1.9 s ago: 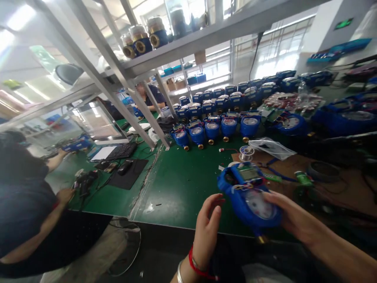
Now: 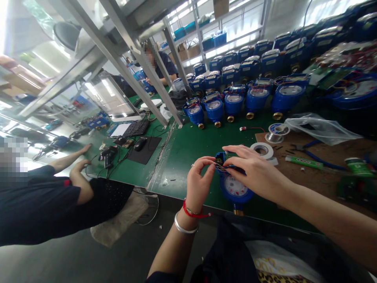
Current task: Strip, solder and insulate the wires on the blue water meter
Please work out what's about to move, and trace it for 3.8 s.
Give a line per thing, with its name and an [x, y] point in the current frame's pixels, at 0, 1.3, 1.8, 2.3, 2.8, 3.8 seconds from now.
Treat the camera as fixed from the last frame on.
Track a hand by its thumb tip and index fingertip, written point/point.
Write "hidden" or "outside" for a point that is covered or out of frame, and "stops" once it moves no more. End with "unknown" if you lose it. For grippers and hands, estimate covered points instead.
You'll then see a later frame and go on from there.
blue water meter: [236, 182] [236, 182] [235, 182] [234, 182] [235, 180] [237, 172]
left hand: [214, 165]/[216, 166] [221, 169]/[219, 160] [217, 169]/[216, 162] [217, 167]/[222, 164] [217, 168]/[217, 159] [223, 199]/[218, 180]
right hand: [228, 167]/[225, 167] [231, 167]/[224, 169] [227, 167]/[227, 169] [228, 169]/[229, 172] [231, 171]/[227, 162] [245, 152]/[242, 154]

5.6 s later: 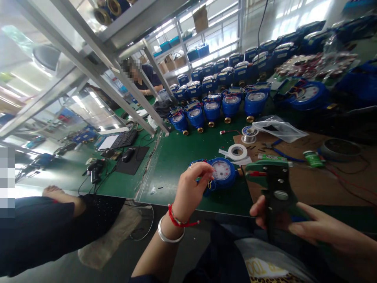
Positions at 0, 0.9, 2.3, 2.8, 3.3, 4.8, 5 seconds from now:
green and black wire stripper: hidden [238, 181] [245, 177] [249, 181] [248, 184] [237, 189] [238, 189]
left hand: [212, 173]/[215, 174] [211, 172]/[213, 173] [208, 172]/[209, 174] [211, 183]/[217, 180] [210, 181]/[216, 179] [214, 179]/[214, 182] [215, 178]/[215, 180]

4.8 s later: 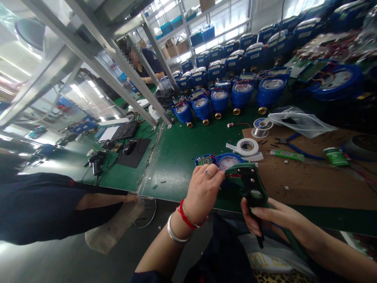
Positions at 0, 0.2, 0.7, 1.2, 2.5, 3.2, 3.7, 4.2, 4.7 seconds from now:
right hand: [251, 208]/[242, 212] [251, 207]/[244, 212] [249, 207]/[242, 212] [249, 207]/[240, 211] [251, 209]/[241, 212] [251, 210]/[244, 214] [252, 216]/[240, 216] [250, 211]/[244, 215] [248, 211]/[243, 216]

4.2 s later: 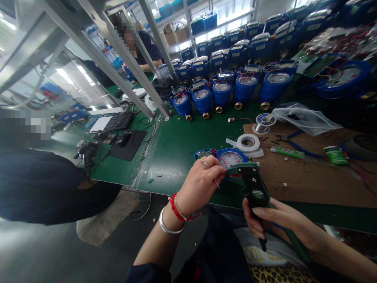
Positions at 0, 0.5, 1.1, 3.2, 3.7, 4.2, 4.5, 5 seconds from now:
blue water meter: [224, 160] [224, 161] [226, 163] hidden [230, 170] [228, 169] [230, 168] [226, 168]
green and black wire stripper: [256, 190] [254, 190] [292, 184] hidden [306, 183] stops
clear plastic bag: [303, 119] [303, 119] [303, 119] hidden hidden [293, 114] [305, 115] [305, 115]
small heat-shrink tube: hidden hidden hidden hidden hidden hidden [265, 146] [229, 162]
right hand: [253, 209]/[244, 212] [250, 209]/[243, 212] [277, 203]/[265, 195] unknown

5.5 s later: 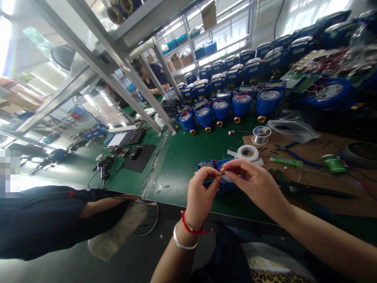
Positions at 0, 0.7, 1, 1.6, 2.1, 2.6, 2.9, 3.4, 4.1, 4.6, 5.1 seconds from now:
round flux tin: [361, 153] [361, 153] [361, 153] [361, 153] [361, 153] [361, 153] [361, 153] [361, 153] [361, 153] [375, 156] [374, 154]
left hand: [220, 178]/[220, 177] [219, 179]/[218, 168] [220, 180]/[222, 170] [220, 178]/[223, 177] [223, 180]/[225, 178] [219, 179]/[221, 179] [225, 177]/[227, 175] [215, 169]/[218, 170] [215, 184]/[217, 187] [215, 174]/[220, 172] [220, 174]/[220, 174]
right hand: [225, 173]/[223, 170] [224, 176]/[221, 170] [224, 175]/[224, 177] [224, 175]/[225, 178] [224, 177]/[224, 178] [227, 172]/[229, 175] [225, 173]/[225, 175] [259, 153]/[255, 154] [247, 172]/[244, 171] [359, 161]/outside [351, 152]/outside

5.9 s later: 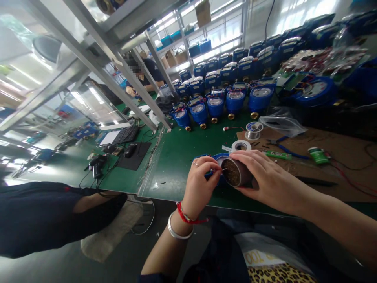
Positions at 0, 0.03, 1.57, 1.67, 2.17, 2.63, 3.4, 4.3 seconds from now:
round flux tin: [236, 172] [235, 172] hidden hidden [339, 144] stops
left hand: [220, 170]/[222, 172] [220, 170]/[222, 172] [212, 175]/[214, 179] [212, 174]/[213, 179] [211, 172]/[213, 177] [209, 173]/[210, 176] [211, 174]/[213, 178] [210, 173]/[210, 176]

